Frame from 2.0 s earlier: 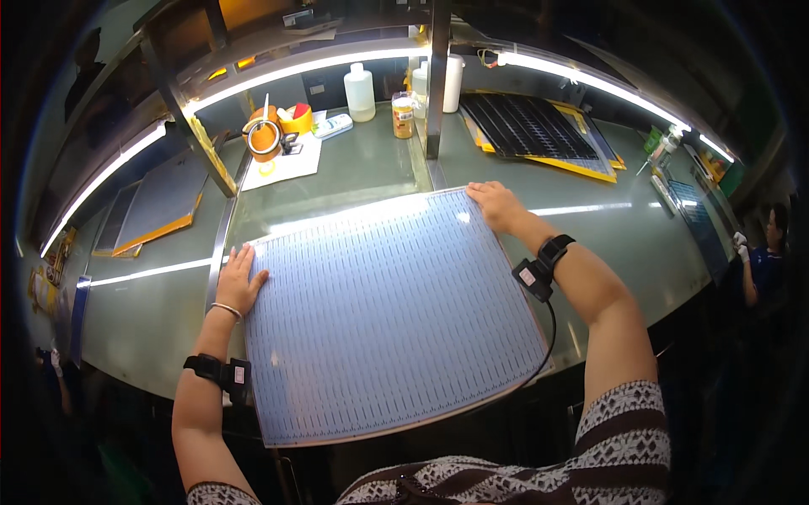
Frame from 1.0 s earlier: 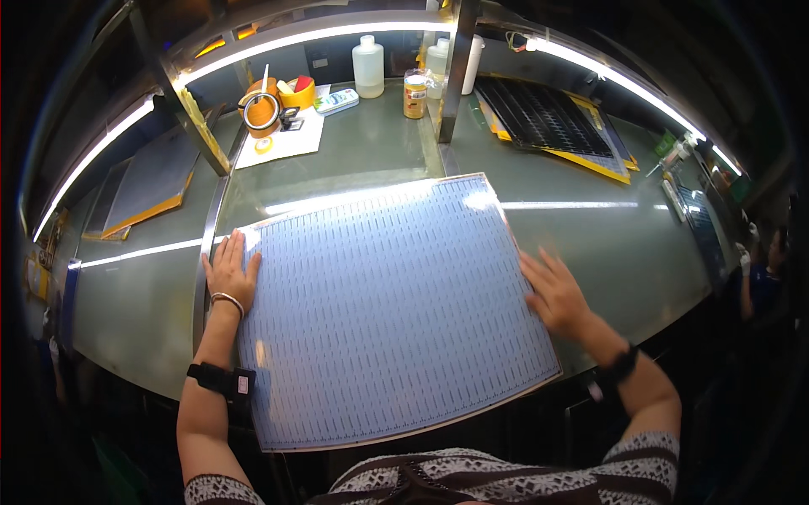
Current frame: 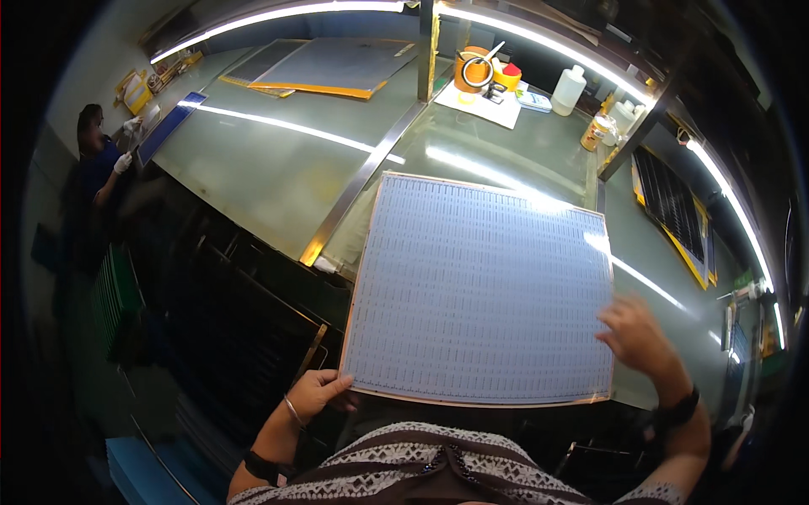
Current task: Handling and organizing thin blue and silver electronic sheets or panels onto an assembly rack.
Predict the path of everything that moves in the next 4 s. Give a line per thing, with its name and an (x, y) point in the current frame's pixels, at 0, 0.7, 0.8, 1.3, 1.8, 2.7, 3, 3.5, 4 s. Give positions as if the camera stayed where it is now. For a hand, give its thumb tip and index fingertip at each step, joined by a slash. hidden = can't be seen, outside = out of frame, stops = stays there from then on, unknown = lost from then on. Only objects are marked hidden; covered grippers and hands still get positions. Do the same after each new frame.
silver-blue panel with dashed film: (487, 290) (460, 286) (459, 282) (475, 265) (481, 276) (484, 272) (489, 272) (478, 270) (465, 268)
left hand: (349, 377)/(354, 385) (342, 362)/(344, 376) (343, 351)/(348, 365) (338, 343)/(346, 354) (350, 315)/(330, 284) (397, 215)/(388, 179) (411, 228)/(406, 192) (399, 156)/(395, 134) (338, 300)/(339, 310)
right hand: (597, 336)/(598, 318) (393, 232)/(383, 203) (400, 194)/(398, 168) (384, 381)/(353, 356) (596, 317)/(600, 293) (595, 370)/(605, 345) (598, 368)/(609, 345) (597, 372)/(607, 347) (530, 366)/(523, 334)

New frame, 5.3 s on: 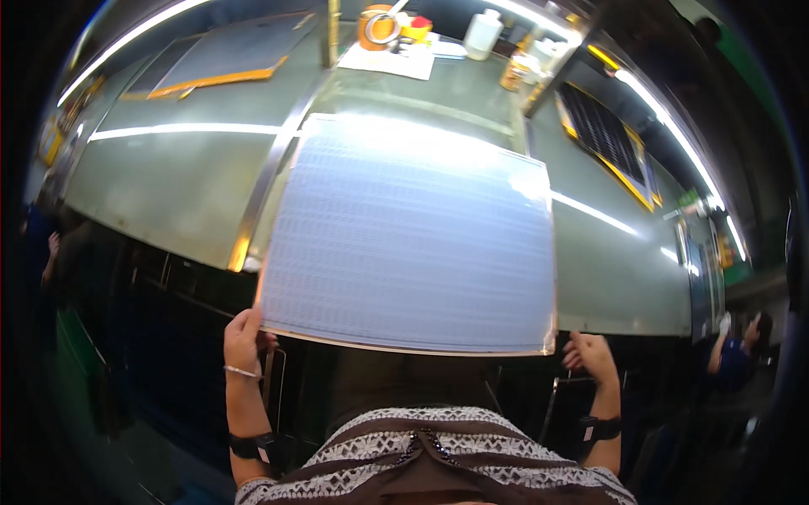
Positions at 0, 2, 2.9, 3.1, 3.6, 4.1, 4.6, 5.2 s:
glossy blue panel: hidden hidden hidden hidden (657, 78) (671, 96) (743, 306) (606, 295)
black patterned transparent film: hidden hidden hidden hidden hidden hidden (746, 301) (605, 293)
left hand: (257, 307)/(267, 317) (271, 202)/(252, 176) (270, 243)/(245, 211) (272, 237)/(247, 203) (259, 246)/(235, 212) (255, 236)/(233, 203) (251, 236)/(230, 204) (151, 279)/(135, 265)

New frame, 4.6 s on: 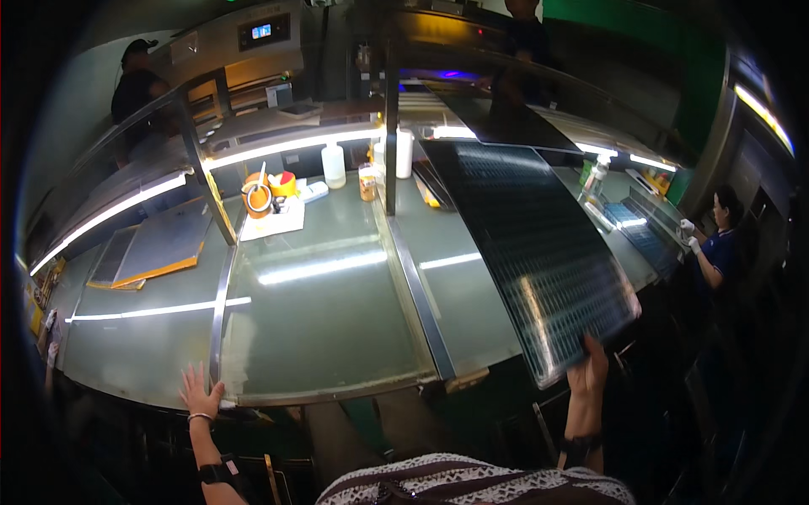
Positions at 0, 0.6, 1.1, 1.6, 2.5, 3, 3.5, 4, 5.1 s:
glossy blue panel: (537, 252) (480, 311) (510, 297) stops
black patterned transparent film: (537, 246) (463, 322) (437, 315) stops
glossy blue panel: hidden hidden hidden hidden outside outside outside hidden (303, 378)
left hand: (222, 386)/(199, 365) (156, 424)/(141, 415) outside outside outside outside outside unknown
right hand: (585, 333)/(581, 320) (546, 367)/(533, 362) (549, 325)/(531, 329) (552, 335)/(532, 341) (488, 387)/(468, 394) (472, 395)/(457, 400) (477, 401)/(465, 403) (437, 415)/(430, 415) (417, 392)/(417, 397)

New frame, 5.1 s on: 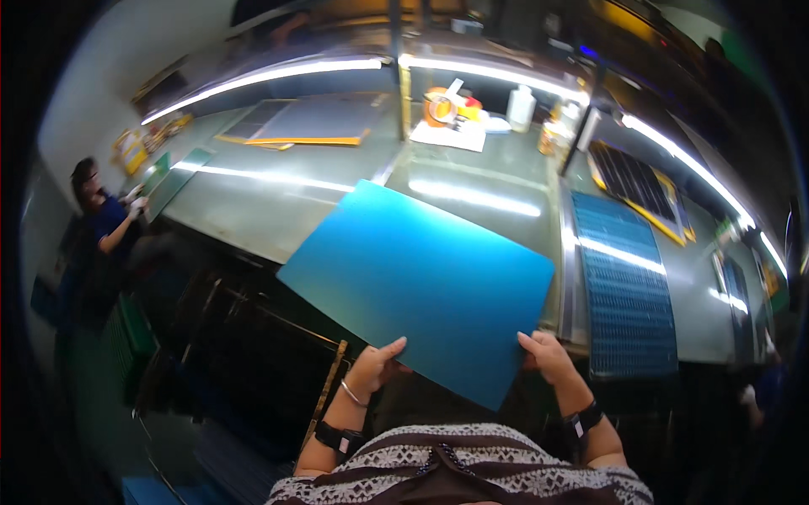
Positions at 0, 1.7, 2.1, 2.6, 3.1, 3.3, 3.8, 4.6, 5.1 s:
black patterned transparent film: (626, 280) (626, 280) (628, 300) (624, 274) (618, 257) (587, 291) (488, 257) (465, 271) (453, 265)
glossy blue panel: (423, 284) (460, 269) stops
left hand: (401, 337)/(408, 335) (572, 326)/(582, 301) (578, 334)/(589, 310) (588, 350)/(605, 310) (580, 275)/(582, 277) (480, 206)/(509, 225) (346, 240)/(346, 240) (310, 275)/(309, 273) (315, 293)/(310, 289)
right hand: (520, 341)/(517, 346) (581, 390)/(603, 368) (591, 396)/(608, 380) (679, 327)/(677, 328) (711, 370)/(710, 360) (668, 384)/(668, 375) (583, 342)/(584, 340) (562, 340)/(568, 347) (571, 346)/(575, 354)

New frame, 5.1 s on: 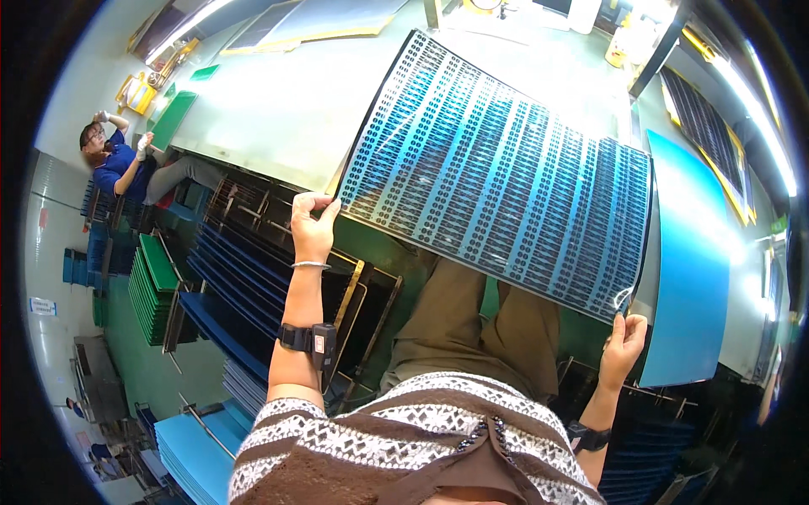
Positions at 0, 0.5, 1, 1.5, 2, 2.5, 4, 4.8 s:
glossy blue panel: (693, 259) (693, 259) (693, 259) (693, 259) (693, 259) (693, 259) (693, 272) (753, 352)
black patterned transparent film: (506, 183) (511, 187) (516, 186) (506, 195) (514, 194) (523, 194) hidden hidden
glossy blue panel: (506, 187) (506, 187) (506, 187) (506, 187) (506, 187) (517, 194) (545, 190) (501, 191)
left hand: (336, 204)/(329, 201) (333, 205)/(348, 185) (348, 188)/(355, 177) (424, 92)/(414, 74) (425, 102)/(413, 76) (397, 148)/(381, 113) (451, 164)/(469, 114) (705, 242)/(702, 287)
right hand: (622, 315)/(623, 326) (613, 303)/(631, 275) (636, 173)/(644, 162) (637, 176)/(644, 163) (636, 193)/(647, 178) (598, 342)/(626, 314) (741, 314)/(739, 333) (706, 437)/(715, 423)

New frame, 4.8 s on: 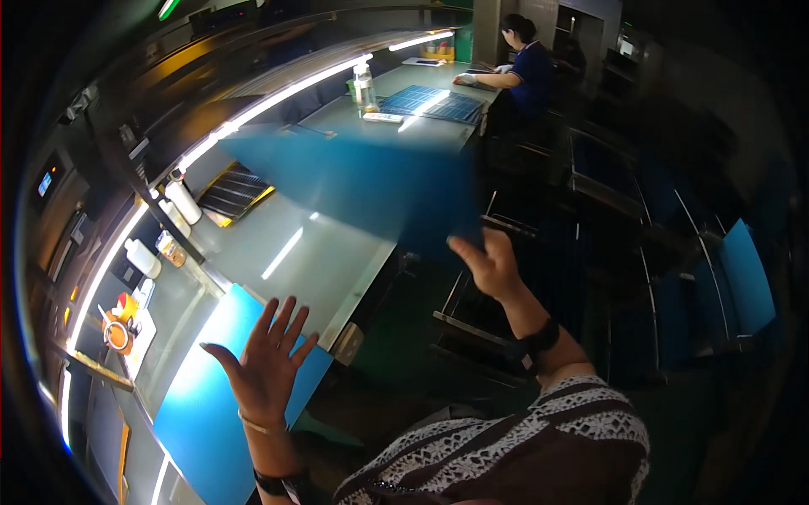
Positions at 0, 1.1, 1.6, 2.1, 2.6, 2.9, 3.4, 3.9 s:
glossy blue panel: (379, 187) (342, 277) (215, 437) hidden hidden outside outside outside
black patterned transparent film: hidden (335, 268) (226, 202) (232, 403) (237, 393) stops
left hand: (216, 334)/(279, 303) (340, 317)/(343, 308) outside/(229, 498) unknown
right hand: (453, 242)/(440, 232) (400, 348)/(383, 339) (333, 153)/(317, 139) (293, 322)/(283, 334) (300, 314)/(288, 325) unknown

